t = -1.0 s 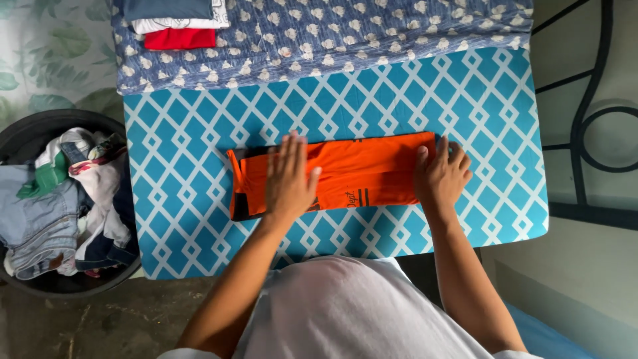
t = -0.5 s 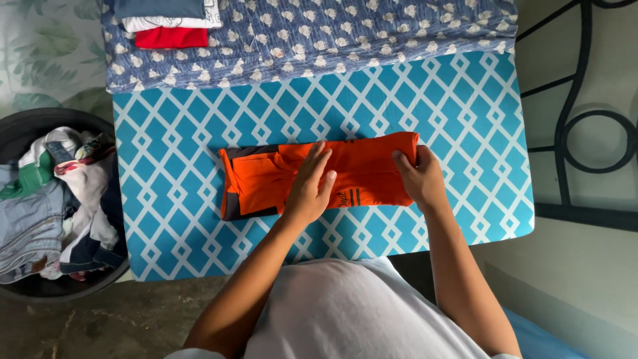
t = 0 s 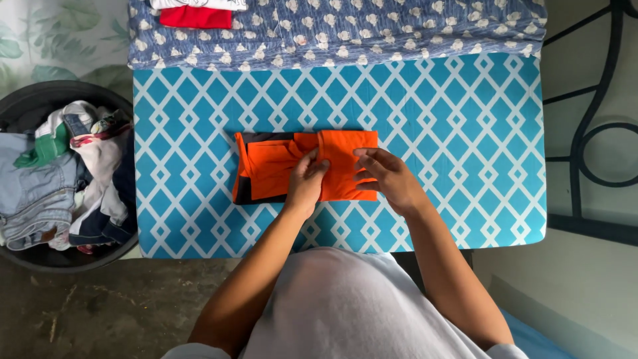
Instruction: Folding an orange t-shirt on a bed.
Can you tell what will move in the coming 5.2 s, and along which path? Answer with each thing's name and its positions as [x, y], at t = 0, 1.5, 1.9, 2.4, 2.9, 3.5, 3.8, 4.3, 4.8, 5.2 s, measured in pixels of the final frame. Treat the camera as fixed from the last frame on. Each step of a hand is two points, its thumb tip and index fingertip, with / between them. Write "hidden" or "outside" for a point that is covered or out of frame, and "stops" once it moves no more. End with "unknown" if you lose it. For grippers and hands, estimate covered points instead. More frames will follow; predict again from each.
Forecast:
orange t-shirt: [305, 167] [302, 171] [302, 171] [301, 170] [305, 175] [300, 170] [279, 166] [261, 168] [265, 172] [270, 166]
left hand: [327, 163]/[324, 150] [333, 173]/[324, 144] [335, 170]/[323, 139] [370, 137]/[364, 134] [366, 138]/[363, 137] [349, 168]/[344, 139] [303, 159]/[307, 147] [234, 149]/[237, 161] [236, 157]/[226, 155] [228, 169]/[232, 163]
right hand: [365, 155]/[354, 153] [359, 174]/[378, 149] [362, 194]/[373, 179] [361, 214]/[368, 199] [370, 218]/[372, 216] [356, 173]/[374, 154] [315, 173]/[316, 153] [262, 185]/[254, 164] [252, 191]/[255, 156] [290, 174]/[306, 156]

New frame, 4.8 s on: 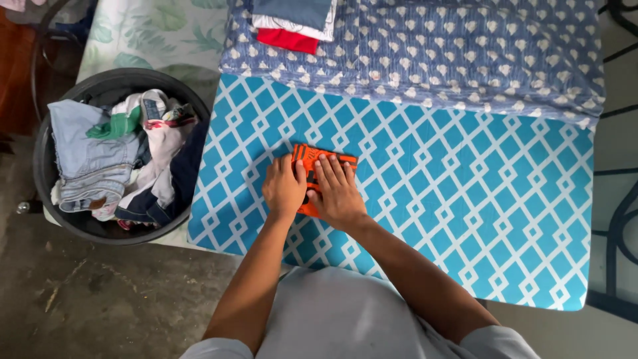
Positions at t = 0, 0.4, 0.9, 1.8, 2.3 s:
orange t-shirt: [321, 179] [328, 175] [375, 172] [385, 170] [332, 83]
left hand: [300, 161]/[291, 158] [292, 169]/[294, 166] [338, 141]/[368, 149] [370, 144]/[378, 140] [295, 71]/[293, 57]
right hand: [310, 193]/[319, 162] [349, 184]/[362, 173] [381, 207]/[374, 197] [415, 166]/[416, 165] [364, 75]/[358, 72]

